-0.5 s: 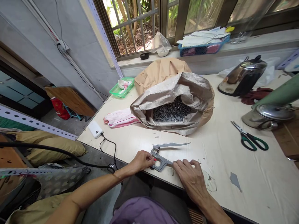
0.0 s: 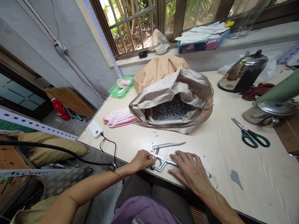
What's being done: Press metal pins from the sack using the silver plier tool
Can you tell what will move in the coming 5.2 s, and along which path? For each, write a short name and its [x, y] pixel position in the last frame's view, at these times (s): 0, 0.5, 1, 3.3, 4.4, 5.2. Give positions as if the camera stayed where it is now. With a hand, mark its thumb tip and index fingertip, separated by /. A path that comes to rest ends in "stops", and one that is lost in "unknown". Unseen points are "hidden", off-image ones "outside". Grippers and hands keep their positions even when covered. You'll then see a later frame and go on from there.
silver plier tool: [166, 157] [165, 157] [168, 158] [171, 155] [159, 153] [162, 159]
small metal pin: hidden hidden hidden hidden [153, 154] [149, 163]
left hand: [153, 162]/[151, 166] [154, 162]/[150, 166] [169, 167]/[168, 147] [161, 118]/[163, 120] [156, 155]/[154, 157] [149, 161]/[149, 164]
right hand: [171, 164]/[172, 156] [172, 160]/[170, 143] [172, 163]/[170, 147] [185, 162]/[181, 163] [156, 154]/[149, 150] [176, 169]/[167, 163]

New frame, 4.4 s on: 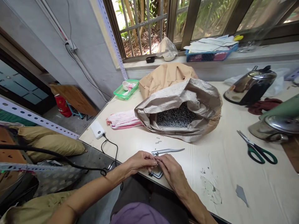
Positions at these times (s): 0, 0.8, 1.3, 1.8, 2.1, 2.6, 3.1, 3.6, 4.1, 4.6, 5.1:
silver plier tool: [163, 160] [164, 167] [164, 167] [163, 166] [162, 166] [162, 165] [167, 165] [166, 167] [166, 170] [175, 171] [168, 159]
small metal pin: [156, 161] [150, 169] [150, 171] [150, 170] [150, 170] hidden hidden hidden hidden hidden hidden
left hand: [159, 162]/[156, 164] [150, 168]/[150, 171] [149, 171]/[148, 174] [150, 172]/[146, 173] [150, 172]/[147, 172] [158, 172]/[155, 164] [167, 171]/[165, 164] [164, 172]/[166, 156] [142, 161]/[143, 161] [160, 145]/[160, 144] [164, 123]/[166, 125]
right hand: [159, 161]/[152, 156] [178, 178]/[169, 172] [177, 176]/[169, 173] [172, 173]/[169, 171] [168, 171]/[169, 150] [170, 168]/[167, 155] [174, 165]/[173, 167] [173, 168]/[171, 156] [187, 162]/[181, 159] [196, 165]/[190, 163] [192, 160]/[183, 158]

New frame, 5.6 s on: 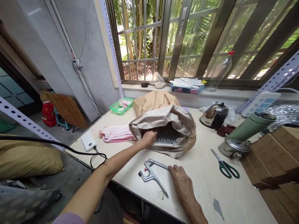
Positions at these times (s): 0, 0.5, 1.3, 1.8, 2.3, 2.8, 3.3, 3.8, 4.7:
silver plier tool: [155, 174] [155, 174] [153, 174] [151, 178] [150, 180] [150, 181] [154, 182] [150, 176] [158, 163]
small metal pin: hidden [141, 168] [141, 174] [139, 180] [138, 183] hidden hidden hidden hidden
left hand: [154, 137]/[156, 137] [140, 169]/[141, 168] [140, 174]/[140, 175] [138, 182]/[137, 183] [137, 185]/[136, 186] [146, 188]/[146, 173] [152, 187]/[151, 180] [140, 168]/[142, 161] [143, 151]/[142, 155]
right hand: [176, 171]/[169, 170] [175, 172]/[168, 166] [173, 170]/[165, 162] [169, 169]/[162, 167] [154, 188]/[158, 167] [157, 186]/[157, 172] [159, 182]/[159, 185] [159, 182]/[156, 182] [165, 174]/[164, 174]

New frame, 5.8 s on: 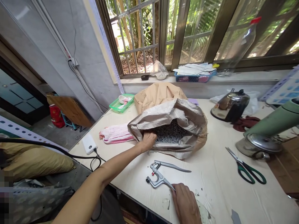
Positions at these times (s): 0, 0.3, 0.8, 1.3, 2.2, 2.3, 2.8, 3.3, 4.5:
silver plier tool: [164, 176] [164, 175] [161, 182] [160, 182] [153, 181] [153, 182] [155, 185] [154, 185] [161, 187]
small metal pin: hidden hidden [145, 175] [146, 184] [144, 190] [144, 191] [143, 192] [143, 193] hidden
left hand: [151, 138]/[153, 140] [154, 138]/[155, 139] [144, 175]/[145, 176] [144, 185]/[144, 188] [145, 193]/[141, 195] [145, 193]/[141, 195] [145, 194]/[141, 195] [147, 197]/[140, 195] [161, 196]/[159, 183]
right hand: [175, 187]/[172, 189] [175, 188]/[172, 190] [174, 195]/[167, 190] [173, 197]/[167, 191] [150, 192]/[146, 191] [150, 193]/[145, 190] [164, 194]/[158, 190] [160, 194]/[159, 178] [167, 190]/[164, 183]

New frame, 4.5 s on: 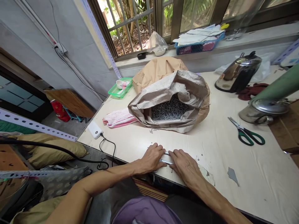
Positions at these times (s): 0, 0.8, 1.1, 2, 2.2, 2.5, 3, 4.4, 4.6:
silver plier tool: [166, 158] [159, 142] [166, 141] [169, 156] [170, 159] [164, 153] [163, 152] stops
small metal pin: hidden hidden hidden hidden hidden hidden [153, 132] [152, 141] [154, 151]
left hand: [167, 165]/[164, 155] [155, 138]/[156, 135] [144, 125]/[145, 128] [157, 119]/[159, 120] [156, 119]/[158, 120] [157, 116]/[158, 118] [154, 131]/[153, 133] [154, 139]/[152, 141] [153, 150]/[151, 152]
right hand: [172, 160]/[169, 155] [165, 147]/[165, 150] [172, 150]/[173, 154] unknown

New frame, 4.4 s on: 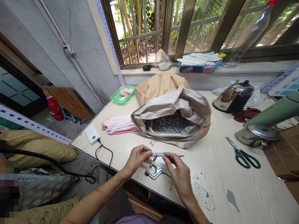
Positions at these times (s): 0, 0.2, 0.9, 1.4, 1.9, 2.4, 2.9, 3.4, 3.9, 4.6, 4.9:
small metal pin: [152, 154] [153, 164] [149, 169] [147, 172] [147, 175] [147, 175] [146, 177] [146, 177] [146, 177] hidden hidden
left hand: [155, 151]/[153, 153] [152, 162]/[150, 165] [148, 169]/[147, 172] [146, 173]/[145, 175] [147, 175]/[143, 178] [147, 170]/[143, 178] [146, 177]/[142, 180] [146, 177]/[144, 180] [145, 177]/[141, 180] [163, 177]/[160, 166] [163, 175]/[158, 171]
right hand: [165, 154]/[163, 153] [173, 130]/[173, 123] [170, 177]/[164, 172] [169, 177]/[163, 174] [161, 178]/[161, 155] [163, 175]/[161, 157] [164, 176]/[162, 158] [163, 176]/[161, 157] [163, 176]/[162, 158] [168, 172]/[166, 167] [166, 171]/[168, 177]

